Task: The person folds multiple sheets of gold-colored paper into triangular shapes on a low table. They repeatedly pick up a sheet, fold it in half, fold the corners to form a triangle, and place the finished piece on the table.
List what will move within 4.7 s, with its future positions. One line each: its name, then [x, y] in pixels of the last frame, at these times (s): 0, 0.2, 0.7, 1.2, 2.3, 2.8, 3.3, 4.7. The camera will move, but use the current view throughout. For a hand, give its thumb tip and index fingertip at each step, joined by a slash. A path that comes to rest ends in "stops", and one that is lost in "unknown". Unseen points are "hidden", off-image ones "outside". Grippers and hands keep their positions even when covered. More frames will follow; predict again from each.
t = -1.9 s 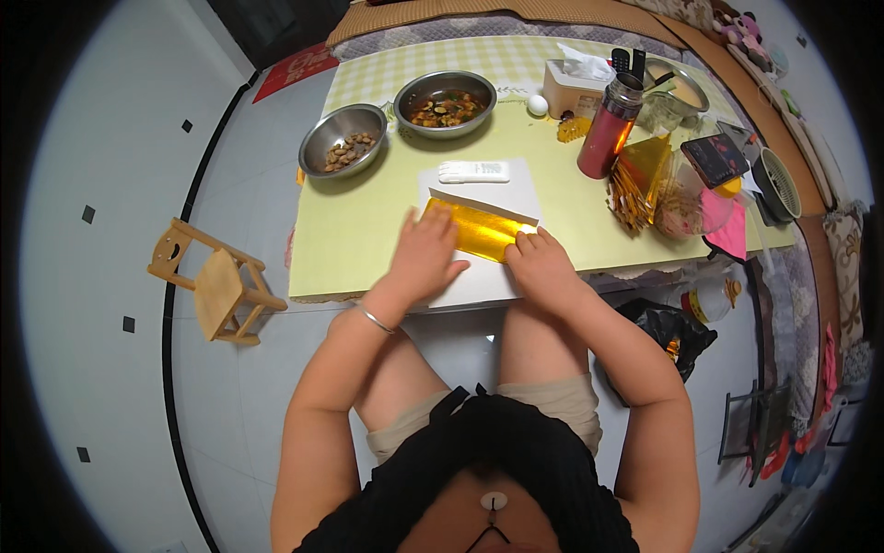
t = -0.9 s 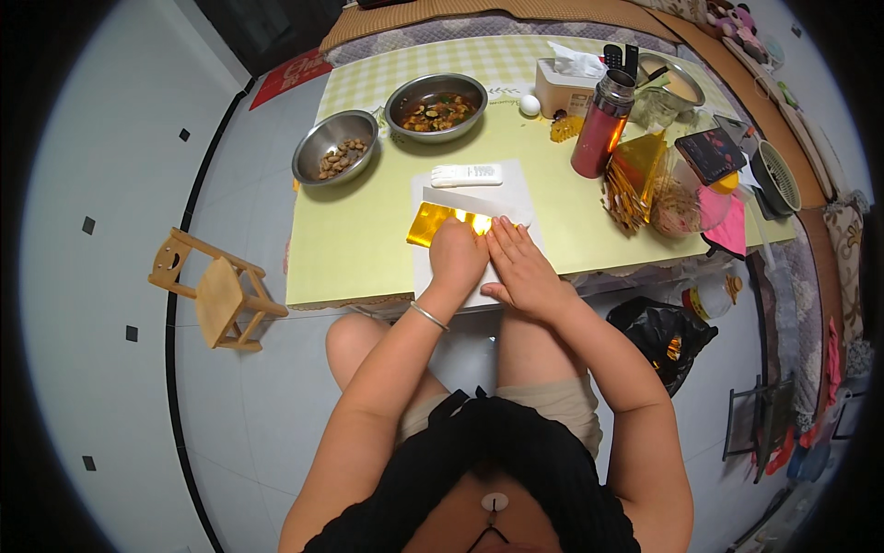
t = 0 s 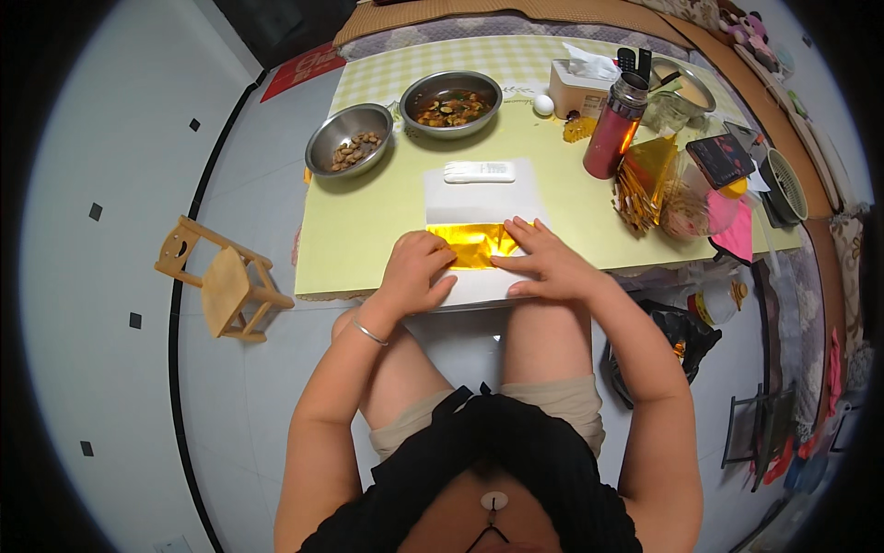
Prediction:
gold foil paper sheet: [474, 245] [480, 252] [488, 242] [486, 243] [491, 250] [493, 251] [486, 249] [478, 229]
left hand: [451, 276]/[453, 255] [457, 294]/[461, 272] [450, 252]/[449, 233] [457, 244]/[453, 221] [470, 235]/[466, 221] [480, 262]/[486, 230] [486, 324]/[498, 269] [424, 247]/[423, 246]
right hand: [512, 293]/[495, 260] [524, 283]/[511, 266] [480, 264]/[491, 256] [486, 263]/[495, 254] [519, 228]/[509, 189] [505, 257]/[499, 222] [505, 270]/[503, 220] [535, 237]/[533, 229]

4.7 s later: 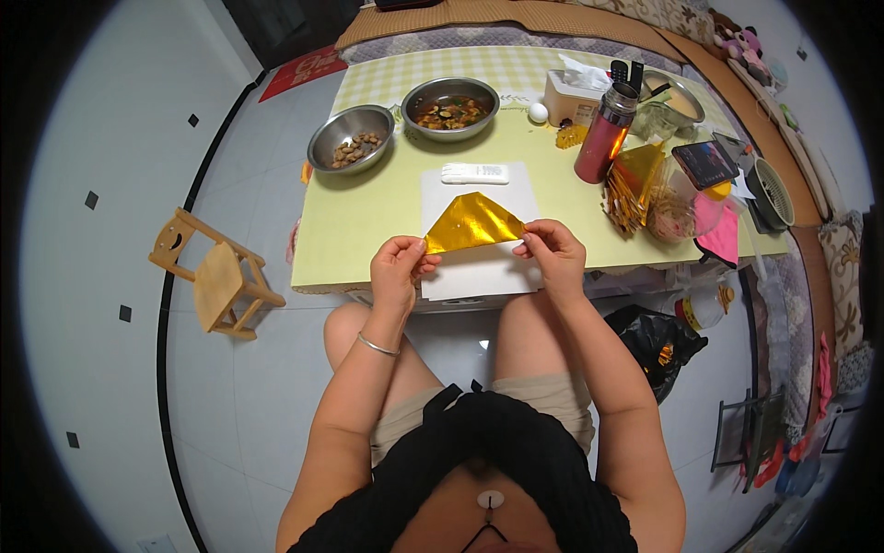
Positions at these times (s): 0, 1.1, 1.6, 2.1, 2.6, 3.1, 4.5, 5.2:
gold foil paper sheet: [474, 224] [479, 247] [542, 242] [621, 176] [637, 167] stops
gold foil paper sheet: hidden hidden hidden hidden hidden hidden [475, 245] [475, 226]
left hand: [420, 242]/[419, 241] [429, 255]/[430, 253] [490, 249]/[489, 247] [584, 196]/[581, 201] [627, 188]/[628, 193] [575, 234]/[562, 226] [434, 248]/[448, 229] [429, 240]/[418, 247]
right hand: [527, 234]/[525, 227] [528, 258]/[528, 261] [587, 258]/[583, 260] [665, 222]/[658, 208] [625, 283]/[617, 277] [582, 285]/[580, 277] [520, 258]/[522, 258] [523, 230]/[535, 238]

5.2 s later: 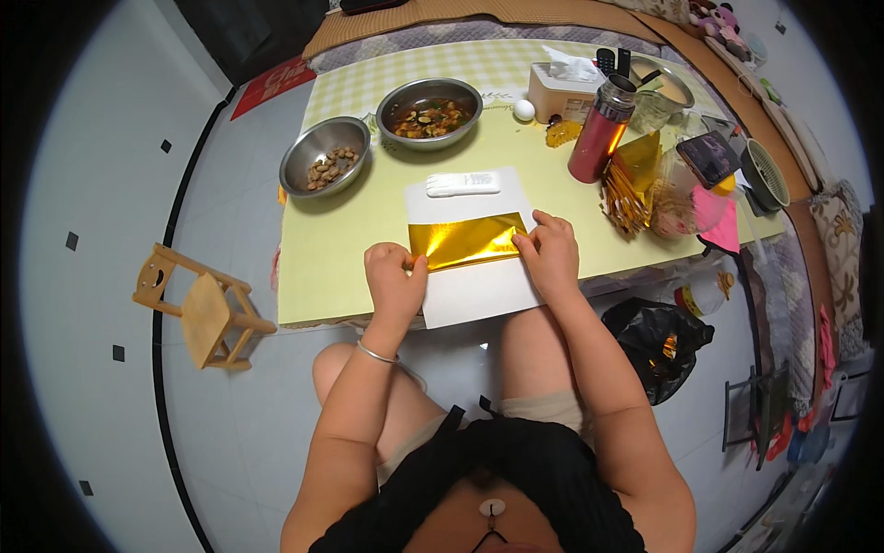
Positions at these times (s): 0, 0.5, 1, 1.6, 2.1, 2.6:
left hand: [420, 260]/[409, 269] [422, 259]/[409, 268] [468, 292]/[472, 250] [419, 241]/[409, 215] [416, 246]/[414, 241] [424, 252]/[418, 262]
right hand: [519, 240]/[533, 248] [520, 239]/[534, 249] [507, 241]/[515, 208] [509, 240]/[509, 215] [515, 222]/[514, 211] [522, 228]/[523, 236]

